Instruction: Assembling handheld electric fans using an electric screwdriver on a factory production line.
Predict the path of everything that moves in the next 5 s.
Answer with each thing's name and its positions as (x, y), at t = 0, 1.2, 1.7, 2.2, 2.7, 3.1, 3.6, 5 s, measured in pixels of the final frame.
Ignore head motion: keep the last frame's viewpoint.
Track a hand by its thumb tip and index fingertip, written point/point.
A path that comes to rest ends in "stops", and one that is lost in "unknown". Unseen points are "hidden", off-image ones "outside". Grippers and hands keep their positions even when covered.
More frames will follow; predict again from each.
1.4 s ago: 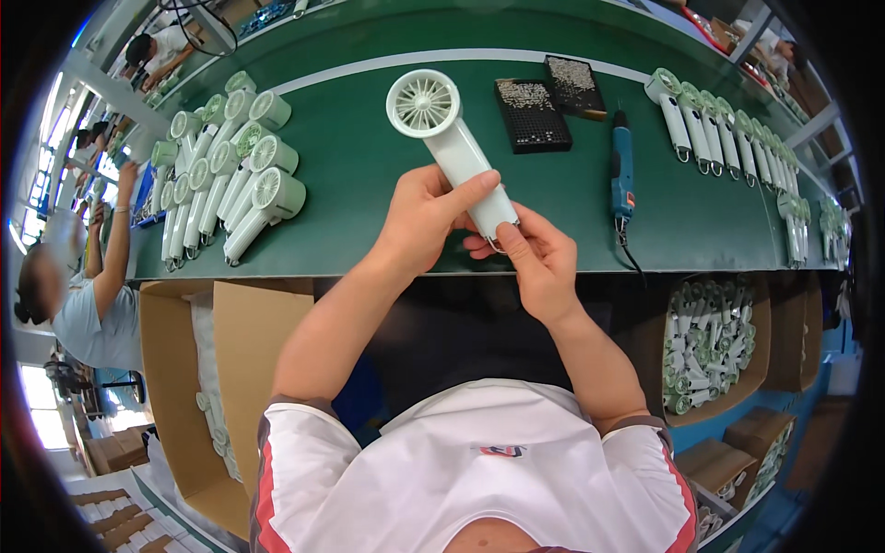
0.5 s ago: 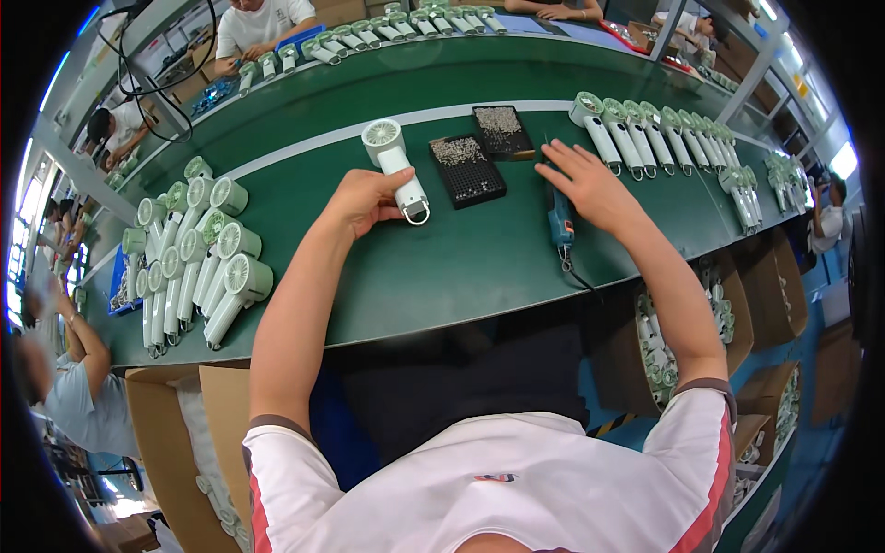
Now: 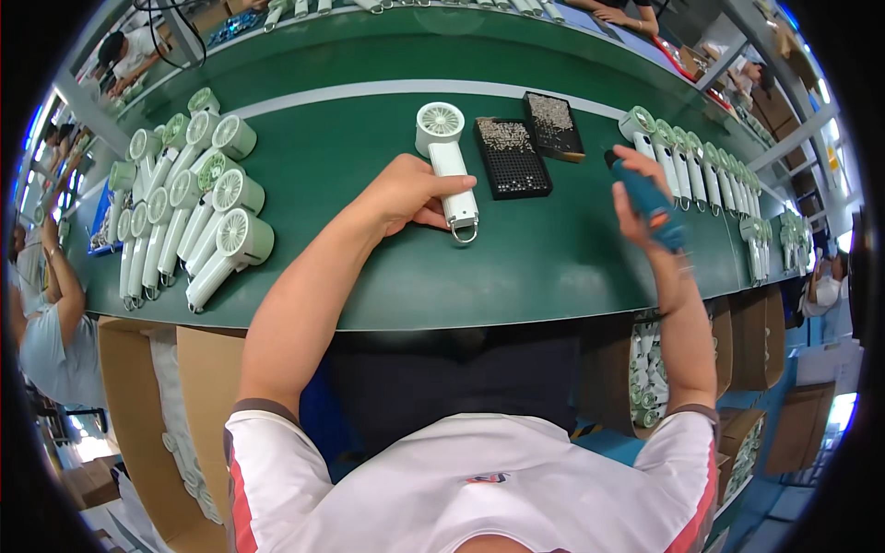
pale green handheld fan: (447, 163) (452, 171) (454, 170) (454, 169) (455, 168) (457, 168) (456, 168) (447, 143)
teal corded electric screwdriver: (647, 200) (596, 106) (594, 105) (587, 102) (596, 109) (551, 151) (547, 146) (643, 242)
left hand: (472, 180)/(459, 191) (475, 190)/(463, 201) (477, 190)/(464, 200) (476, 188)/(466, 200) (479, 189)/(470, 201) (480, 188)/(471, 200) (479, 188)/(471, 200) (482, 176)/(465, 175)
right hand: (621, 185)/(626, 160) (580, 87)/(569, 88) (572, 88)/(563, 98) (564, 88)/(558, 89) (601, 85)/(584, 81) (581, 130)/(552, 111) (551, 142)/(523, 121) (604, 223)/(619, 181)

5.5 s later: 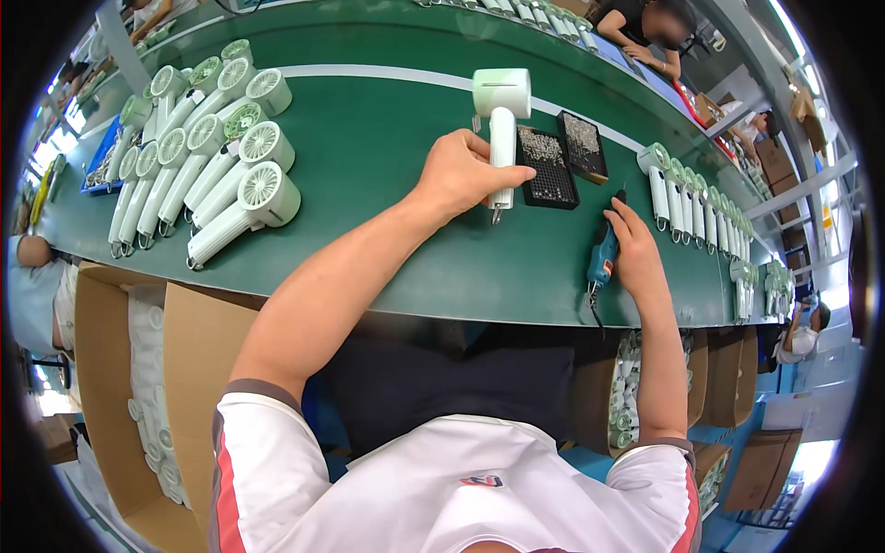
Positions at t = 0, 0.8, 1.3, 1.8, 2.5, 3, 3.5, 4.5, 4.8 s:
pale green handheld fan: (502, 130) (509, 164) (511, 230) (513, 236) (473, 230) (448, 226) (446, 222) (452, 204) (444, 216)
left hand: (529, 175)/(493, 162) (502, 213)/(469, 176) (475, 247)/(465, 225) (495, 176)/(487, 181) (476, 147)/(469, 166) (464, 149)/(464, 164) (474, 206)/(463, 147) (427, 187)/(447, 136) (457, 201)/(465, 147)
right hand: (618, 245)/(610, 211) (533, 170)/(533, 101) (531, 202)/(484, 164) (543, 206)/(485, 167) (503, 199)/(481, 160) (497, 211)/(487, 193) (498, 210)/(506, 176) (546, 204)/(544, 176) (508, 209)/(505, 173)

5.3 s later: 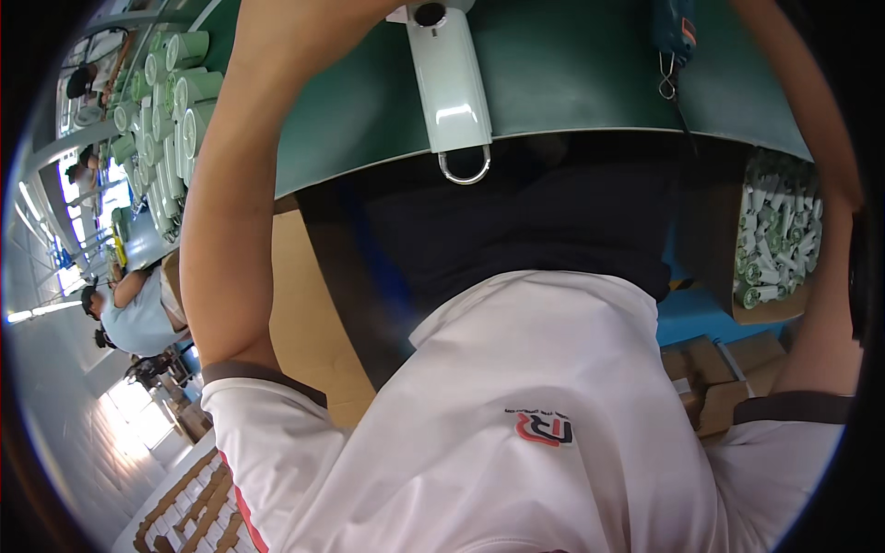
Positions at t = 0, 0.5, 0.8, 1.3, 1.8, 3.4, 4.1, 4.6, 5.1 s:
pale green handheld fan: (440, 48) (483, 40) (484, 31) (504, 21) (477, 28) (496, 36) stops
left hand: outside (408, 37)/outside (424, 34)/outside (414, 12)/outside (432, 25)/outside (437, 40)/outside (439, 39)/outside unknown

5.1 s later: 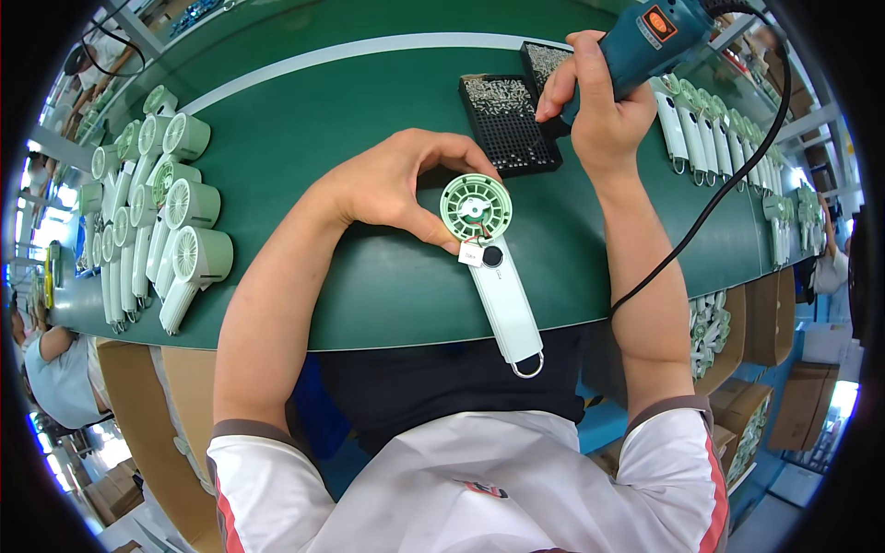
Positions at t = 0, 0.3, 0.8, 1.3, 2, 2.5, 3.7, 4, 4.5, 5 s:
pale green handheld fan: (491, 261) (492, 260) (493, 260) (493, 259) (492, 260) (497, 279) (491, 260) stops
teal corded electric screwdriver: (629, 58) (634, 62) (671, 77) (610, 87) (577, 90) (541, 85) (642, 59) (634, 57) (626, 60) (668, 70)
left hand: (457, 253)/(493, 187) (456, 253)/(493, 188) (456, 252)/(493, 187) (457, 251)/(490, 185) (451, 254)/(491, 191) (446, 240)/(471, 204) (458, 251)/(493, 188) stops
right hand: (584, 43)/(569, 37) (590, 41)/(573, 35) (701, 43)/(621, 5) (645, 38)/(545, 3) (561, 48)/(460, 27) (420, 149)/(413, 146) (603, 36)/(583, 35) (597, 36)/(577, 38) (580, 41)/(566, 44) (644, 34)/(607, 22)

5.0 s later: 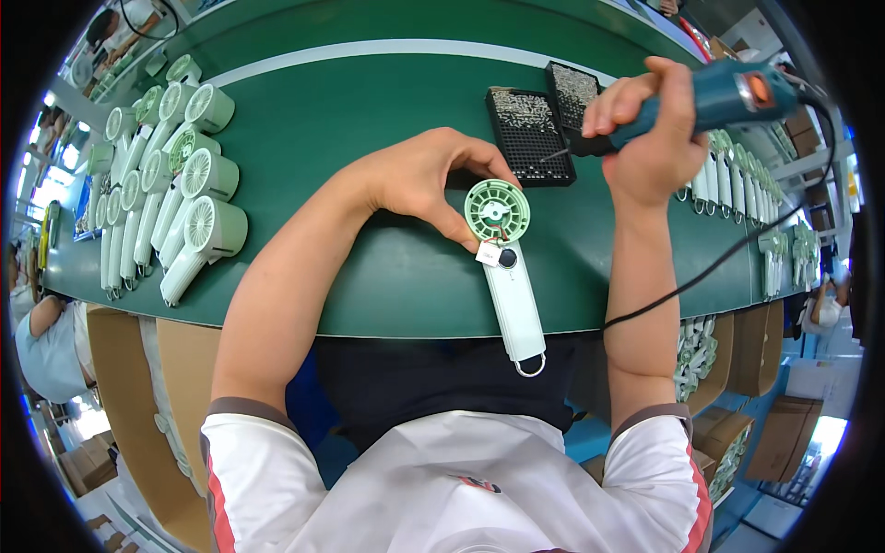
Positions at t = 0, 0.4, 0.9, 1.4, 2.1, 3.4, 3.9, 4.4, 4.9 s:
teal corded electric screwdriver: (684, 105) (668, 102) (598, 77) (575, 64) (659, 93) (688, 113) (676, 124) (652, 110) (633, 129)
right hand: (667, 70)/(634, 55) (642, 71)/(587, 44) (521, 75)/(508, 67) (494, 82)/(483, 90) (626, 68)/(609, 64) (684, 83)/(646, 64) (671, 96)/(611, 63) (605, 93)/(567, 77) (545, 143)/(537, 137)

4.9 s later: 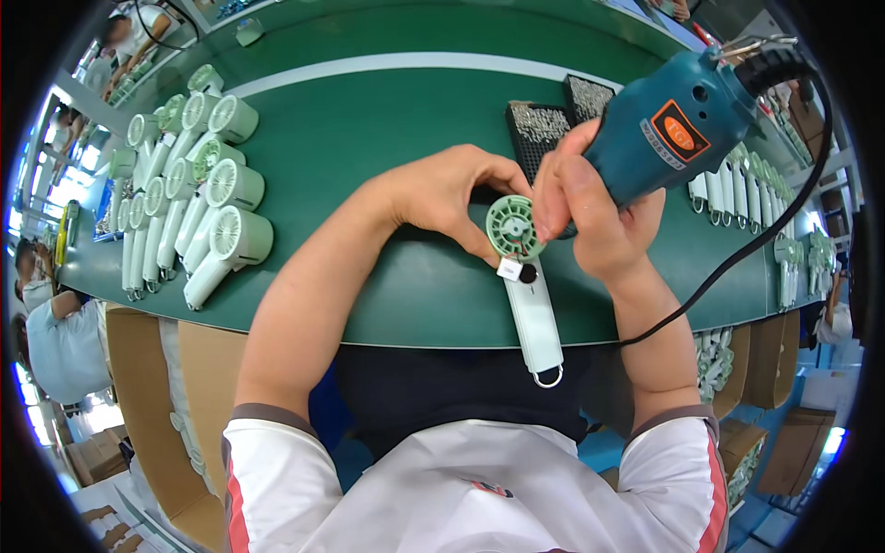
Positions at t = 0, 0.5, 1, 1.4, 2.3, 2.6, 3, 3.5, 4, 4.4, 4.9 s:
pale green handheld fan: (526, 278) (540, 285) (531, 306) (511, 311) (533, 306) (550, 296) (583, 279) (746, 253) (776, 265) (770, 250) (798, 315)
teal corded electric screwdriver: (647, 145) (602, 133) (770, 266) (648, 218) (645, 214) (645, 214) (645, 214) (645, 214) (645, 214) (645, 214) hidden
left hand: (491, 267)/(532, 212) (484, 261)/(521, 213) (492, 249)/(531, 199) (497, 247)/(536, 193) (488, 242)/(517, 190) (502, 223)/(515, 173) (478, 172)/(535, 147) (487, 153)/(517, 161) (509, 174)/(522, 185) (521, 169)/(516, 193) (528, 167)/(505, 192)
right hand: (563, 161)/(556, 154) (539, 163)/(533, 166) (736, 229)/(744, 180) (654, 228)/(652, 184) (592, 303)/(602, 273) (566, 310)/(579, 272) (607, 308)/(607, 276) (740, 297)/(749, 285) (768, 278)/(769, 278) (761, 257)/(769, 259) (625, 179)/(618, 156)

